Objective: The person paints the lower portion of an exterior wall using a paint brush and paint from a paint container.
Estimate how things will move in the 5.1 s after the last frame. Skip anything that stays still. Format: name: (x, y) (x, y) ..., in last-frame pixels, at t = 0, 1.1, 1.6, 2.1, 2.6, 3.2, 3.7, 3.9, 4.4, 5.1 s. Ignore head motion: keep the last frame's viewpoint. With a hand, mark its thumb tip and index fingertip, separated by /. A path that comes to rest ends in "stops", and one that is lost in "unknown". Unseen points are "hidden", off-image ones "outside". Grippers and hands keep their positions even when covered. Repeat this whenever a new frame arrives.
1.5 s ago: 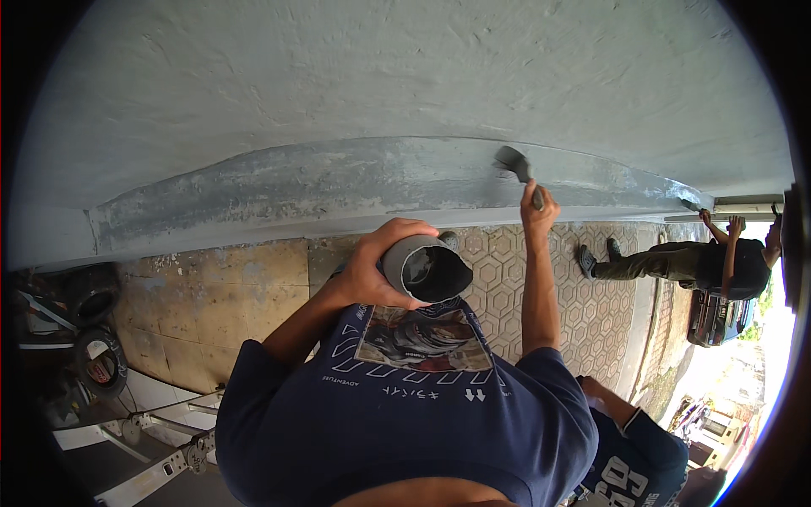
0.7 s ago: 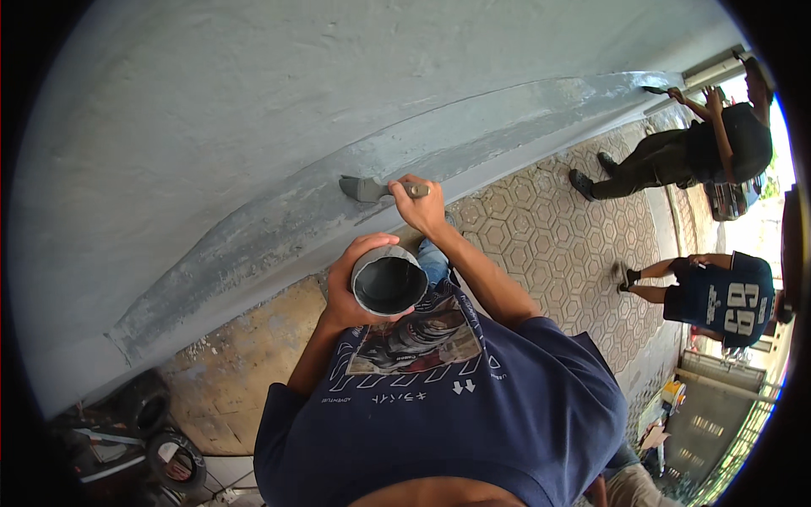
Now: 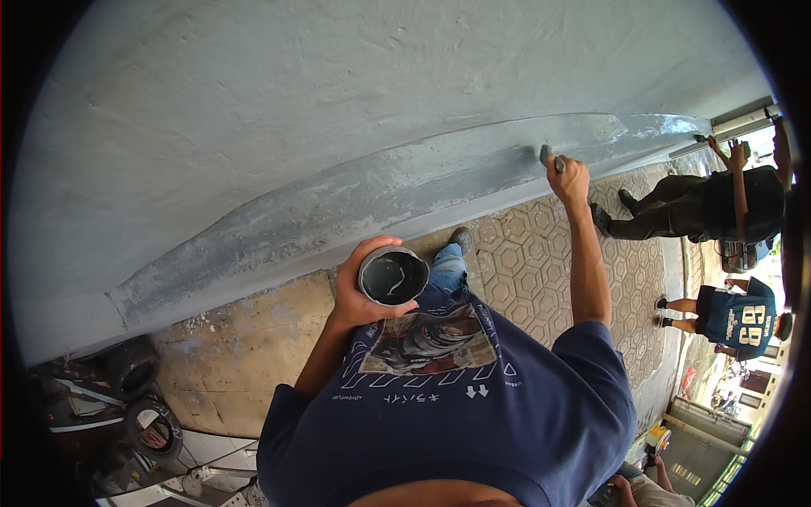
paint brush: (551, 158) (511, 164) (433, 196) (515, 177) (501, 181) (573, 153) (590, 135) (631, 129) (572, 158) (641, 134)
gray paint container: (393, 276) (399, 275) (390, 283) (382, 276) (406, 254) (486, 211) (572, 197) (577, 207) (574, 205) (593, 190)
left hand: (414, 306)/(392, 241) (418, 303)/(393, 237) (415, 310)/(387, 245) (406, 304)/(382, 240) (429, 281)/(407, 218) (513, 237)/(481, 176) (588, 222)/(570, 166) (590, 231)/(573, 178) (587, 233)/(570, 178) (603, 219)/(586, 163)
right hand: (545, 154)/(551, 169) (510, 164)/(519, 174) (447, 191)/(459, 205) (519, 176)/(525, 189) (514, 179)/(522, 190) (571, 155)/(575, 165) (600, 139)/(603, 149) (634, 128)/(634, 138) (579, 167)/(584, 173) (639, 134)/(639, 143)

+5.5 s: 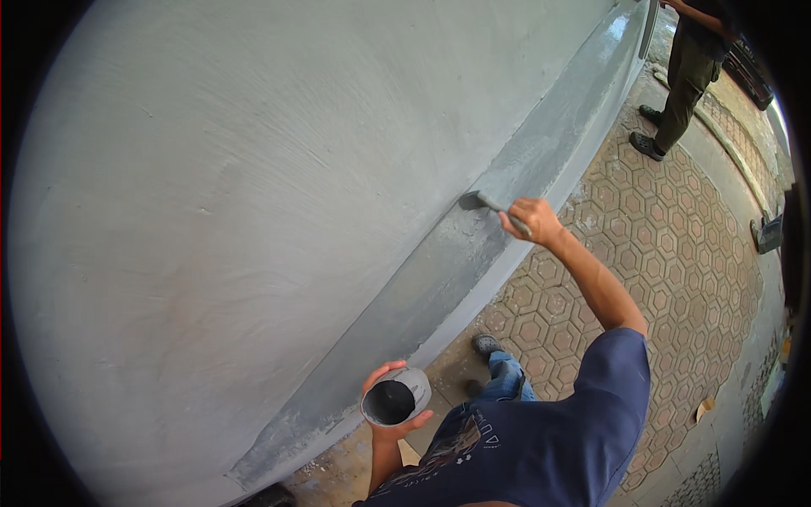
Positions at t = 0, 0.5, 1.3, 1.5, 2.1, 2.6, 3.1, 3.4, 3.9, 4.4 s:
paint brush: (493, 207) (511, 156) (539, 205) (588, 174) (539, 195) (555, 164) (539, 198) (567, 146) (502, 267) (577, 112)
gray paint container: (395, 397) (400, 415) (389, 398) (410, 371) (479, 322) (493, 324) (520, 315) (513, 326) (516, 321) (512, 338)
left hand: (435, 413)/(384, 367) (437, 428)/(389, 388) (429, 408)/(378, 368) (449, 378)/(395, 342) (516, 328)/(458, 293) (528, 331)/(472, 297) (550, 324)/(502, 284) (546, 331)/(495, 297) (546, 329)/(496, 293) (546, 340)/(491, 311)
right hand: (502, 213)/(516, 218) (508, 161)/(518, 171) (545, 206)/(556, 212) (578, 176)/(587, 185) (548, 194)/(560, 201) (559, 173)/(570, 181) (547, 189)/(560, 199) (571, 141)/(582, 150) (511, 259)/(522, 261) (573, 117)/(581, 125)

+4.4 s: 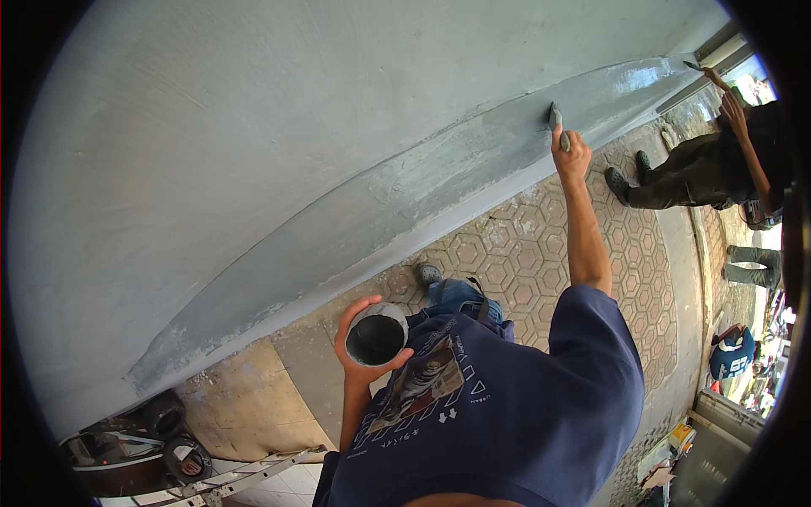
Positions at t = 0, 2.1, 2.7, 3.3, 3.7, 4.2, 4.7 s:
paint brush: (559, 125) (470, 166) (582, 130) (464, 184) (570, 101) (465, 172) (579, 125)
gray paint container: (376, 335) (375, 315) (389, 299) (398, 280) (388, 292) (396, 274) (402, 279)
left hand: (412, 350)/(364, 300) (412, 336)/(366, 280) (424, 323)/(383, 263) (432, 306)/(392, 245) (424, 316)/(381, 259) (425, 302)/(396, 238) (429, 308)/(405, 245)
right hand: (552, 129)/(557, 141) (473, 180)/(482, 191) (584, 133)/(588, 146) (477, 187)/(488, 195) (575, 98)/(580, 111) (472, 182)/(484, 192) (574, 128)/(577, 141)

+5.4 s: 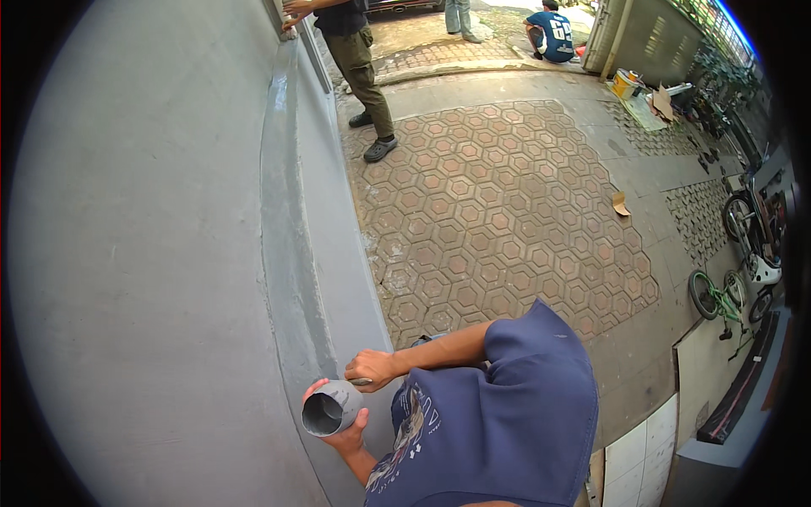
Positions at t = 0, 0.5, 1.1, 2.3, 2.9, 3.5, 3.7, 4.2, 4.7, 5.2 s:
paint brush: (355, 382) (338, 384) (340, 361) (315, 313) (314, 311) (302, 242) (304, 269) (301, 317) (284, 163) (295, 278)
gray paint container: (331, 409) (365, 463) (369, 495) (322, 353) (328, 364) (350, 421) (344, 425) (299, 342) (285, 305) (279, 277)
left hand: (365, 409)/(312, 385) (404, 467)/(348, 439) (398, 488)/(345, 484) (350, 341)/(294, 347) (354, 349)/(300, 358) (381, 405)/(323, 412) (374, 410)/(318, 416) (328, 330)/(279, 330) (312, 289)/(268, 299) (305, 265)/(265, 272)
right hand: (357, 391)/(354, 382) (341, 389)/(343, 379) (347, 351)/(357, 337) (322, 299)/(331, 288) (325, 306)/(335, 297) (311, 235)/(321, 228) (317, 273)/(327, 271) (313, 305)/(318, 298) (291, 166)/(296, 169) (316, 272)/(318, 266)

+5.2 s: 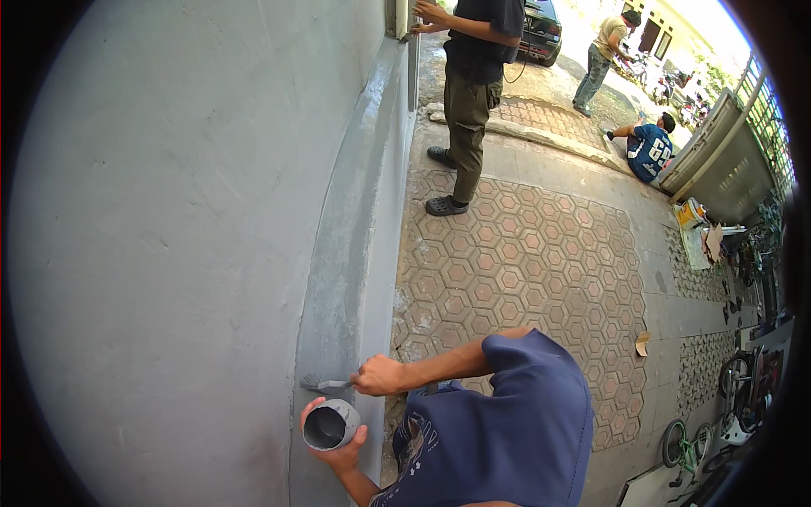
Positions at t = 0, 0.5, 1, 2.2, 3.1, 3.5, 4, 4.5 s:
paint brush: (332, 384) (347, 238) (325, 418) (337, 393) (333, 446) (344, 448) (356, 401) (368, 497)
gray paint container: (329, 425) (323, 443) (331, 469) outside outside outside stops
left hand: (366, 428)/(310, 405) (355, 441)/(301, 426) (366, 474)/(310, 447) outside outside unknown
right hand: (358, 388)/(362, 379) (361, 251)/(366, 251) (360, 430)/(359, 424) (362, 393)/(369, 387) (358, 443)/(361, 434) (366, 452)/(372, 443) (382, 402)/(389, 393) (382, 497)/(383, 489)

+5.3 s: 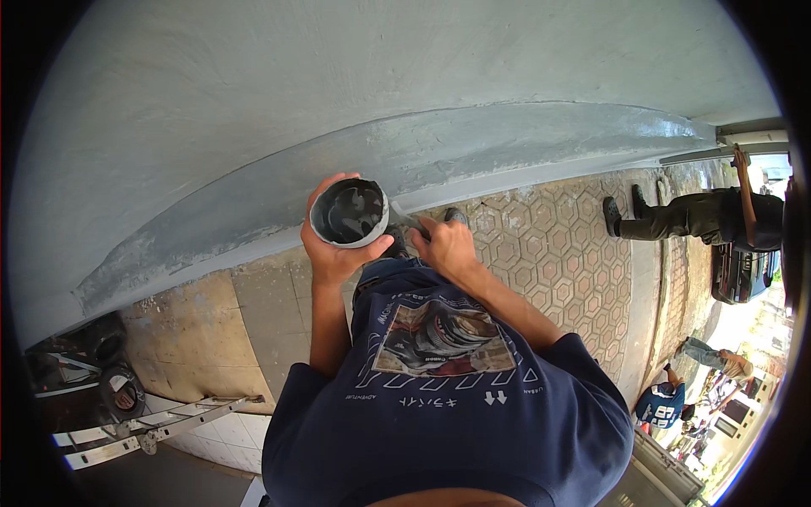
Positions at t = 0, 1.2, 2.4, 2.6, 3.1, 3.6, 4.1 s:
paint brush: (404, 219) (404, 144) (359, 170) (244, 207) (334, 195) (190, 242) (341, 168)
gray paint container: (348, 213) (235, 250) (138, 308) (137, 308) (137, 310) (147, 311) (138, 310)
left hand: (388, 240)/(341, 176) (276, 267)/(224, 221) (155, 325)/(132, 284) (154, 324)/(131, 283) (155, 327)/(130, 285) (162, 331)/(139, 286) (155, 330)/(131, 285)
right hand: (415, 231)/(424, 229) (431, 166)/(438, 169) (362, 196)/(373, 201) (251, 241)/(260, 240) (345, 220)/(362, 228) (200, 267)/(208, 263) (352, 194)/(369, 198)

